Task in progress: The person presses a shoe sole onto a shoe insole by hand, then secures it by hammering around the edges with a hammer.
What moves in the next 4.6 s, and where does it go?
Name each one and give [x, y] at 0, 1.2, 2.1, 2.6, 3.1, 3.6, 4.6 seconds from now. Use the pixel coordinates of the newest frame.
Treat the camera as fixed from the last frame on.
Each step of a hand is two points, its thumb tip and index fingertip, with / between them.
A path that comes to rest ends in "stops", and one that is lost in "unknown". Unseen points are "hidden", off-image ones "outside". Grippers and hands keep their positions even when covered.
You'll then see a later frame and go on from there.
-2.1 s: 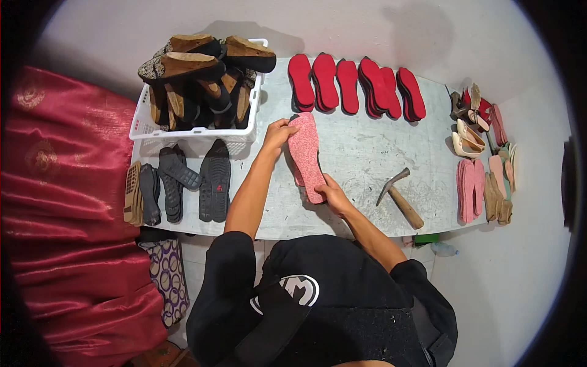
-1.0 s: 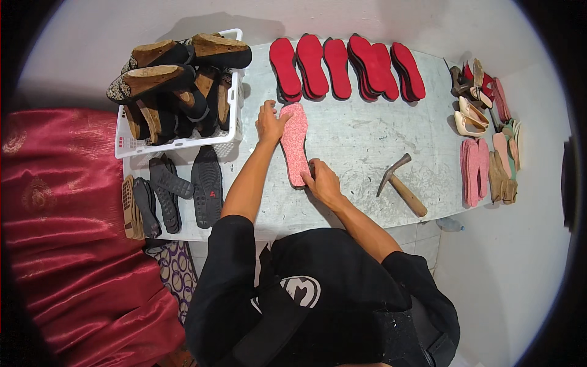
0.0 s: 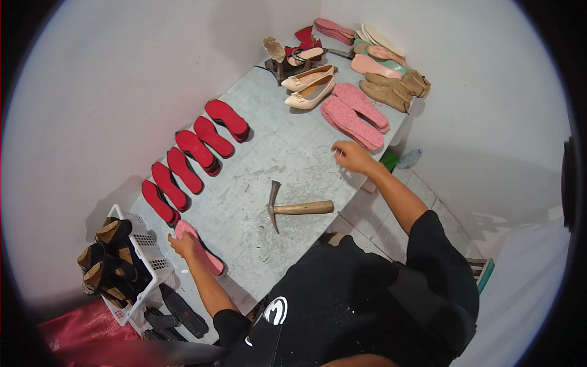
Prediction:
pink patterned insole: [352, 122] [344, 99] [221, 264] [204, 285] [206, 281] [204, 280] [249, 220]
black treaded shoe sole: [162, 319] [162, 319] [162, 319] [162, 319] [168, 312] [148, 321] [229, 243]
left hand: [185, 231]/[168, 236] [244, 246]/[232, 246] [220, 273]/[221, 267] [172, 318]/[169, 320] [160, 310]/[162, 327] [162, 324]/[150, 319] [216, 221]/[198, 200]
right hand: [337, 157]/[334, 152] [355, 121]/[361, 103] [240, 280]/[235, 268] [218, 298]/[204, 282] [218, 297]/[207, 277] [219, 298]/[207, 278] [256, 239]/[242, 212]

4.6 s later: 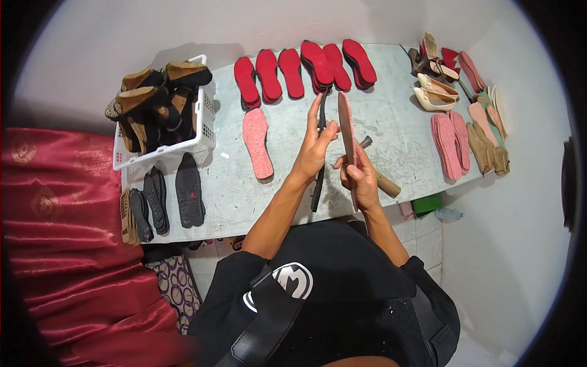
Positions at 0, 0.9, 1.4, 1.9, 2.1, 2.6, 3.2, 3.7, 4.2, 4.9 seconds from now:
pink patterned insole: [349, 147] [368, 141] [350, 125] [338, 122] [331, 95] [320, 116] [307, 122] [299, 122] [311, 116] [319, 124]
black treaded shoe sole: [320, 151] [368, 172] [351, 154] [343, 136] [343, 130] [352, 141] [334, 150] [329, 150] [339, 146] [344, 156]
hammer with wooden handle: [380, 178] [380, 178] [380, 178] [380, 178] [380, 178] [372, 174] [362, 169] [376, 161] stops
left hand: [331, 122]/[319, 97] [365, 128]/[370, 116] [329, 105]/[352, 85] [346, 104]/[315, 89] [351, 105]/[307, 99] [361, 138]/[359, 120] [345, 151]/[342, 136] [308, 139]/[334, 129] [318, 132]/[345, 126] [334, 141]/[350, 142]
right hand: [350, 164]/[348, 136] [377, 157]/[376, 135] [363, 158]/[353, 156] [354, 161]/[354, 137] [349, 168]/[347, 144] [366, 168]/[353, 153] [370, 180]/[374, 168] [374, 174]/[377, 167] [374, 176]/[375, 173] [371, 174]/[373, 172]

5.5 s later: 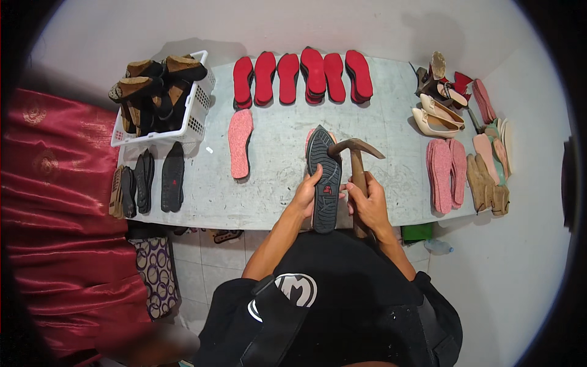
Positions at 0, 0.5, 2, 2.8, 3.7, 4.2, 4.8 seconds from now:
pink patterned insole: [309, 142] [312, 129] [316, 140] [311, 138] [301, 120] [271, 126] [240, 114]
black treaded shoe sole: [325, 179] [321, 174] [327, 183] [325, 183] [321, 169] [297, 172] [266, 157]
hammer with wooden handle: [358, 177] [366, 167] [353, 184] [346, 187] [346, 191] [323, 196] [297, 191]
left hand: [318, 164]/[333, 166] [321, 158]/[324, 147] [334, 179]/[327, 158] [304, 162]/[336, 163] [295, 142]/[336, 140] [276, 143]/[309, 143] [243, 129]/[276, 127]
right hand: [348, 183]/[350, 184] [357, 174]/[357, 172] [342, 195]/[344, 188] [337, 200]/[340, 192] [334, 208]/[337, 194] [312, 213]/[313, 201] [283, 199]/[287, 197]

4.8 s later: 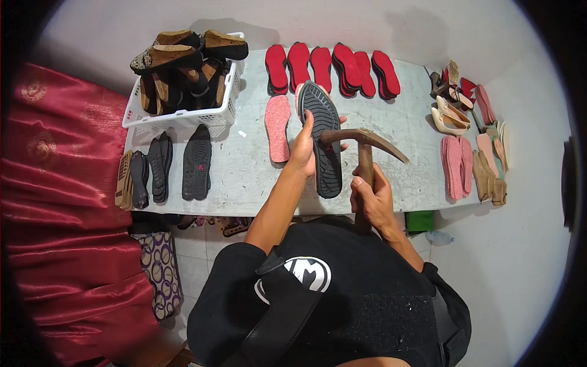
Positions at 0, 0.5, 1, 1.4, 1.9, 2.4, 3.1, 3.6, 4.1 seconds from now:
pink patterned insole: [299, 95] [291, 94] [286, 92] [278, 89] [274, 90] [268, 89] [250, 83] [239, 77] [242, 78]
black treaded shoe sole: [323, 139] [314, 136] [310, 132] [304, 128] [301, 127] [295, 125] [280, 114] stops
hammer with wooden handle: [365, 171] [359, 175] [353, 176] [343, 179] [341, 183] [334, 184] [344, 177] [343, 167] [337, 160]
left hand: [303, 110]/[332, 113] [298, 105]/[324, 112] [295, 102]/[319, 108] [287, 99]/[314, 106] [283, 97]/[308, 102] [275, 96]/[303, 100] [258, 86]/[289, 87] [248, 84]/[285, 86] [250, 89]/[287, 85]
right hand: [354, 177]/[354, 176] [347, 180]/[349, 185] [343, 178]/[343, 182] [332, 183]/[334, 188] [330, 189]/[332, 193] [323, 191]/[326, 192] [330, 184]/[332, 185] [331, 176]/[333, 175] [325, 169]/[327, 170]

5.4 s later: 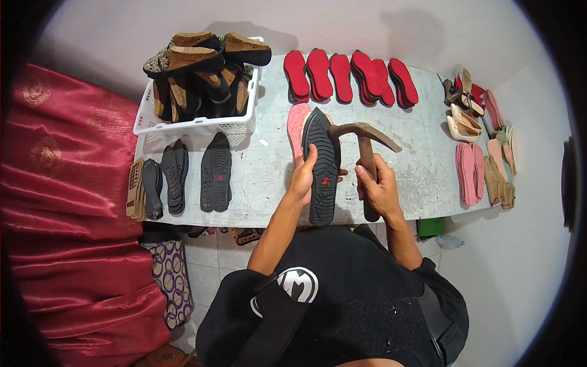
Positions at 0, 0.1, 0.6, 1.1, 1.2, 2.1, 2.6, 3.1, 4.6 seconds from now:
pink patterned insole: [305, 127] [305, 128] [314, 127] [320, 130] [320, 130] [307, 130] [295, 130] [286, 130] [283, 119]
black treaded shoe sole: [323, 167] [324, 169] [330, 169] [334, 174] [333, 174] [325, 171] [315, 170] [310, 166] [310, 156]
hammer with wooden handle: [367, 162] [372, 160] [378, 157] [373, 175] [376, 176] [366, 185] [360, 188] [351, 188] [345, 192]
left hand: [310, 143]/[332, 146] [312, 144]/[334, 148] [320, 144]/[342, 146] [322, 150]/[346, 150] [323, 150]/[346, 150] [309, 146]/[338, 152] [299, 145]/[332, 149] [293, 140]/[322, 144] [290, 130]/[315, 131]
right hand: [358, 166]/[359, 167] [362, 163]/[362, 165] [369, 159]/[369, 162] [363, 181]/[364, 184] [365, 181]/[366, 185] [357, 191]/[355, 188] [352, 196]/[351, 193] [343, 196]/[345, 192] [335, 202]/[338, 190]

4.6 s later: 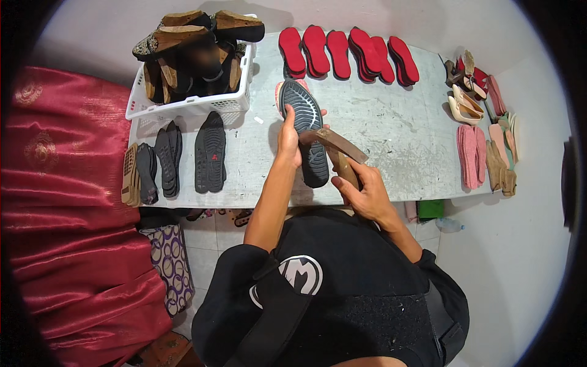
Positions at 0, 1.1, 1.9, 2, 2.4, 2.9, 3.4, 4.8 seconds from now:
pink patterned insole: [278, 95] [270, 88] [275, 84] [279, 81] [295, 68] [298, 65] [294, 65] [338, 78]
black treaded shoe sole: [306, 132] [303, 125] [311, 122] [313, 120] [325, 111] [330, 106] [327, 106] [365, 125]
hammer with wooden handle: [343, 169] [353, 171] [353, 172] [355, 174] [365, 185] [372, 189] [383, 188] [413, 179]
left hand: [286, 105]/[312, 107] [278, 100]/[309, 98] [283, 93]/[316, 93] [289, 92]/[320, 93] [303, 81]/[333, 83] [309, 76]/[337, 78] [307, 74]/[336, 76] [350, 93]/[376, 100]
right hand: [333, 179]/[336, 166] [346, 181]/[348, 175] [343, 184]/[345, 172] [345, 186]/[347, 171] [357, 195]/[361, 181] [363, 199]/[367, 185] [374, 200]/[376, 186] [404, 191]/[404, 177]

